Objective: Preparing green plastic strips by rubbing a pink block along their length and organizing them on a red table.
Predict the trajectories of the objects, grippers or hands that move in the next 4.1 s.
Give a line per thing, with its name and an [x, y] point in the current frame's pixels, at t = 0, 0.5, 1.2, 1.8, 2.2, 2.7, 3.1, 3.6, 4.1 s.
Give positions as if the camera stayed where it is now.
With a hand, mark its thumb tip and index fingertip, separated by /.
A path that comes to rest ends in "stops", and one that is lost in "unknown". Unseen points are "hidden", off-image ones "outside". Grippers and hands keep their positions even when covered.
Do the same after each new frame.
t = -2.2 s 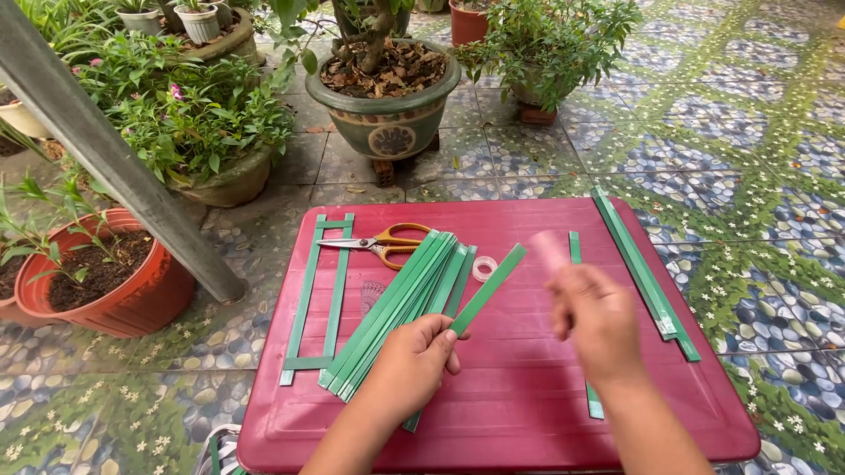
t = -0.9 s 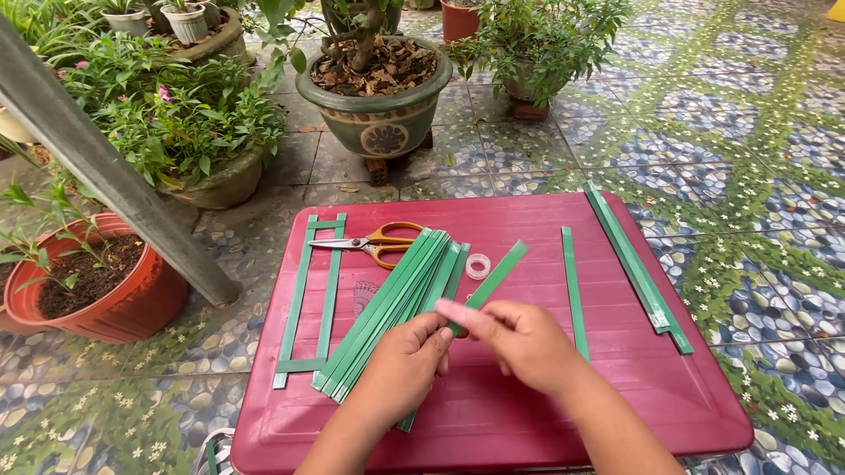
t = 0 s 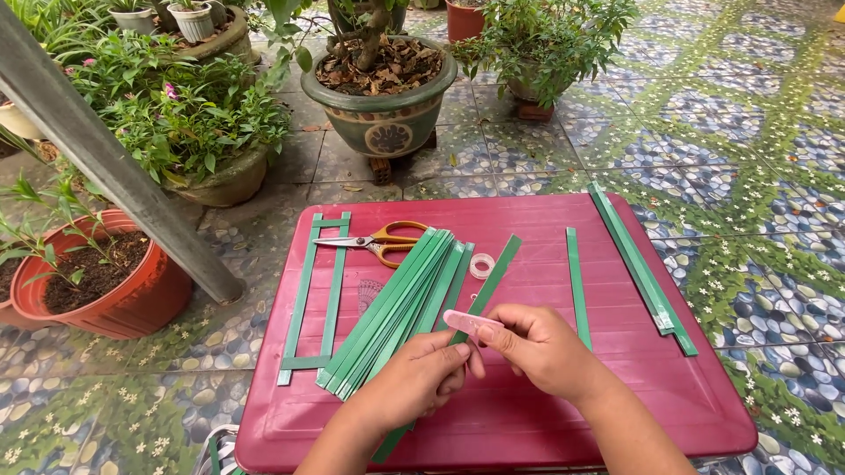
pink block: [471, 325] [491, 294] [487, 306] [473, 328] [500, 285] [494, 290] [587, 255] [565, 259] [554, 261]
green plastic strip: [458, 338] [453, 341] [448, 343] [458, 355] [446, 329] [470, 347] [592, 337] stops
left hand: [466, 346]/[475, 374] [462, 346]/[472, 371] [462, 347]/[467, 372] [472, 362]/[474, 395] [440, 341]/[457, 324] [470, 375]/[481, 306] [448, 362]/[422, 335] [425, 352]/[411, 332] [409, 348]/[414, 338]
right hand: [476, 329]/[476, 354] [508, 301]/[504, 329] [484, 327]/[491, 352] [471, 346]/[482, 380] [495, 307]/[474, 317] [487, 308]/[467, 316] [585, 268]/[573, 292] [560, 272]/[585, 307] [548, 275]/[576, 311]

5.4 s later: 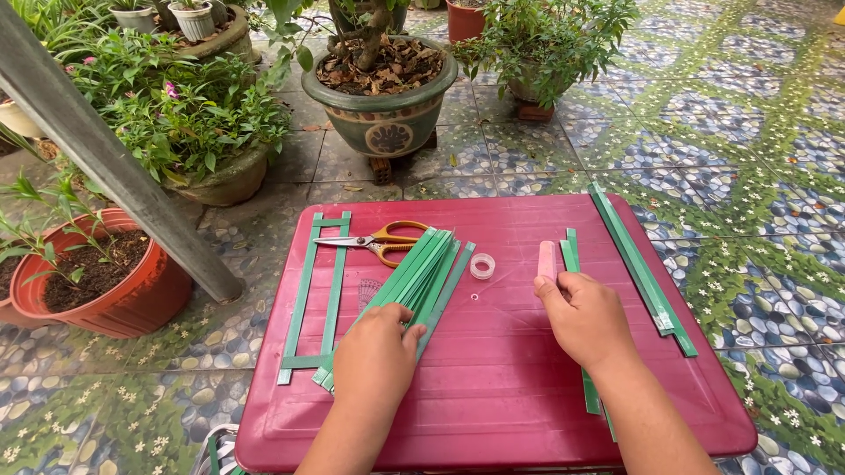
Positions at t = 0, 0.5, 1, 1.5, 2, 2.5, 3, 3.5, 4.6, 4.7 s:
pink block: [547, 264] [466, 323] [565, 250] [562, 254] [551, 258] [466, 332] [475, 334] [534, 267] [521, 270] [468, 315]
green plastic strip: [415, 318] [450, 323] [454, 332] [456, 333] [455, 333] [452, 324] [443, 319] [453, 330] stops
left hand: [418, 329]/[405, 324] [442, 329]/[461, 323] [444, 337]/[459, 360] [448, 337]/[461, 362] [448, 338]/[462, 360] [444, 331]/[457, 353] [438, 326]/[453, 346] [445, 337]/[458, 360] [446, 330]/[462, 347] [452, 334]/[459, 352]
right hand: [540, 279]/[572, 314] [471, 338]/[487, 361] [569, 262]/[552, 285] [567, 262]/[550, 289] [556, 274]/[542, 291] [465, 345]/[496, 374] [482, 348]/[500, 374] [539, 281]/[530, 303] [527, 292]/[518, 314] [473, 325]/[477, 355]

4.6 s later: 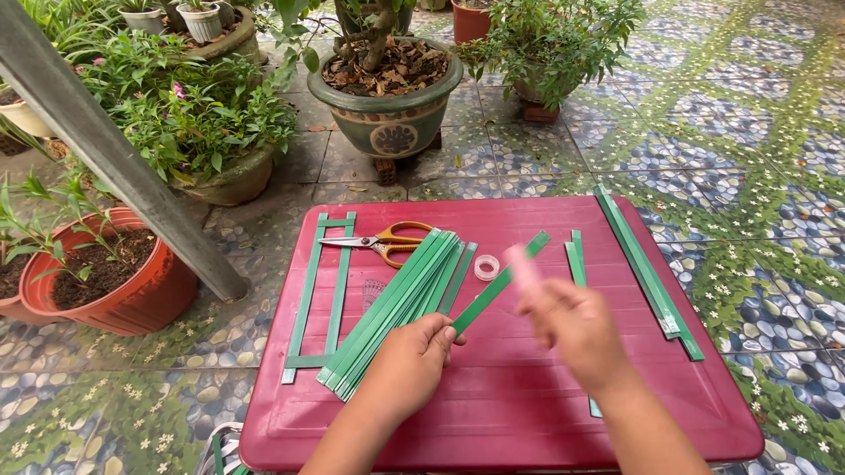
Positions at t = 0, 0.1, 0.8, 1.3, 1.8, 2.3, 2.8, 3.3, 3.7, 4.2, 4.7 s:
pink block: [523, 270] [470, 315] [511, 278] [486, 296] [504, 302] [496, 298] [477, 320] [504, 283] [560, 258] [548, 265] [515, 280]
green plastic strip: [457, 327] [461, 328] [460, 330] [458, 328] [486, 363] [481, 333] [468, 324] [463, 327] stops
left hand: [448, 331]/[464, 347] [453, 334]/[461, 353] [451, 334]/[465, 350] [452, 331]/[468, 345] [471, 361]/[458, 379] [471, 328]/[465, 311] [456, 336]/[474, 330] [452, 338]/[467, 347] [453, 339]/[467, 351] [453, 338]/[468, 349] [459, 344]/[462, 351]
right hand: [529, 293]/[520, 315] [475, 326]/[478, 356] [517, 295]/[512, 316] [486, 302]/[492, 334] [519, 309]/[517, 344] [507, 316]/[500, 339] [484, 331]/[497, 358] [502, 289]/[505, 330] [560, 263]/[552, 296] [551, 274]/[544, 300] [524, 298]/[513, 315]

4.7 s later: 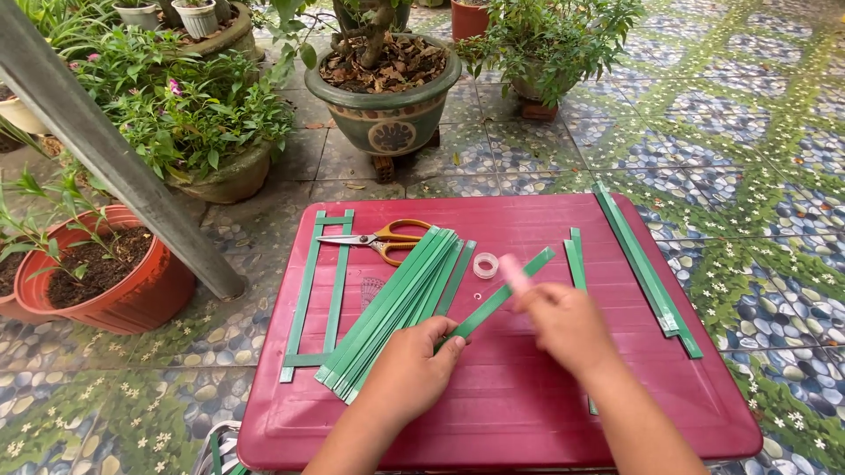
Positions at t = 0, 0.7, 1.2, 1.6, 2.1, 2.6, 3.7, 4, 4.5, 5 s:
pink block: [516, 277] [480, 317] [505, 280] [560, 253] [554, 255] [535, 263] [578, 281] [559, 278] [498, 296] [546, 257]
green plastic strip: [463, 330] [471, 328] [465, 332] [466, 330] [466, 336] [468, 343] [609, 340] [603, 331] stops
green plastic strip: [436, 321] [436, 321] [436, 321] [436, 321] [436, 321] [436, 321] [436, 321] [423, 322] [431, 315] [461, 329]
left hand: [460, 342]/[463, 348] [470, 339]/[486, 363] [464, 340]/[475, 369] [464, 340]/[473, 372] [465, 347]/[474, 378] [472, 351]/[477, 381] [431, 350]/[411, 333] [408, 350]/[409, 336] [427, 320]/[426, 316] [456, 335]/[463, 353]
right hand: [525, 296]/[514, 312] [481, 325]/[489, 361] [518, 298]/[512, 323] [566, 265]/[551, 290] [558, 272]/[546, 292] [537, 273]/[532, 300] [580, 286]/[607, 321] [566, 289]/[592, 318] [501, 307]/[511, 333] [552, 274]/[542, 293]

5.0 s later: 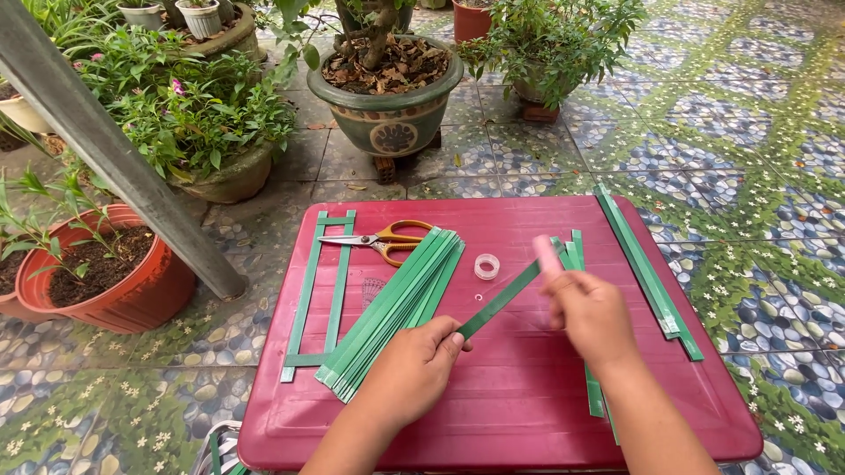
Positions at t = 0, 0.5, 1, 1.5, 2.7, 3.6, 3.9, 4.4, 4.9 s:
pink block: [548, 260] [496, 288] [467, 315] [524, 275] [556, 262] [499, 287] [577, 250] [563, 253] [527, 270]
right hand: [554, 277]/[544, 295] [500, 293]/[501, 328] [477, 327]/[479, 352] [525, 282]/[516, 319] [558, 282]/[548, 302] [506, 297]/[497, 319] [580, 265]/[561, 280] [568, 268]/[550, 283] [531, 284]/[521, 300]

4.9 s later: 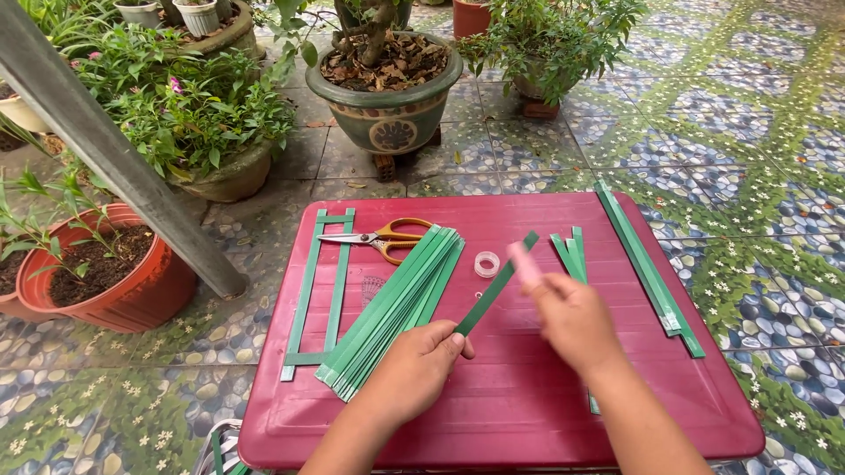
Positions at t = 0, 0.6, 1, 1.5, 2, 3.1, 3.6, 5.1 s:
pink block: [526, 267] [497, 282] [545, 265] [503, 331] [515, 310] [495, 291] [463, 319] [565, 254]
green plastic strip: [462, 330] [461, 328] [479, 357] [501, 384] [521, 360] [466, 329] [463, 322] [462, 331]
left hand: [458, 338]/[469, 361] [456, 338]/[465, 361] [476, 367]/[472, 394] [496, 390]/[468, 414] [477, 342]/[468, 316] [458, 338]/[471, 347] [454, 333]/[456, 350] [465, 348]/[463, 343]
right hand: [530, 280]/[520, 296] [492, 287]/[485, 308] [560, 276]/[552, 299] [527, 343]/[518, 362] [533, 326]/[526, 343] [507, 304]/[501, 326] [473, 332]/[477, 359] [570, 272]/[555, 286]

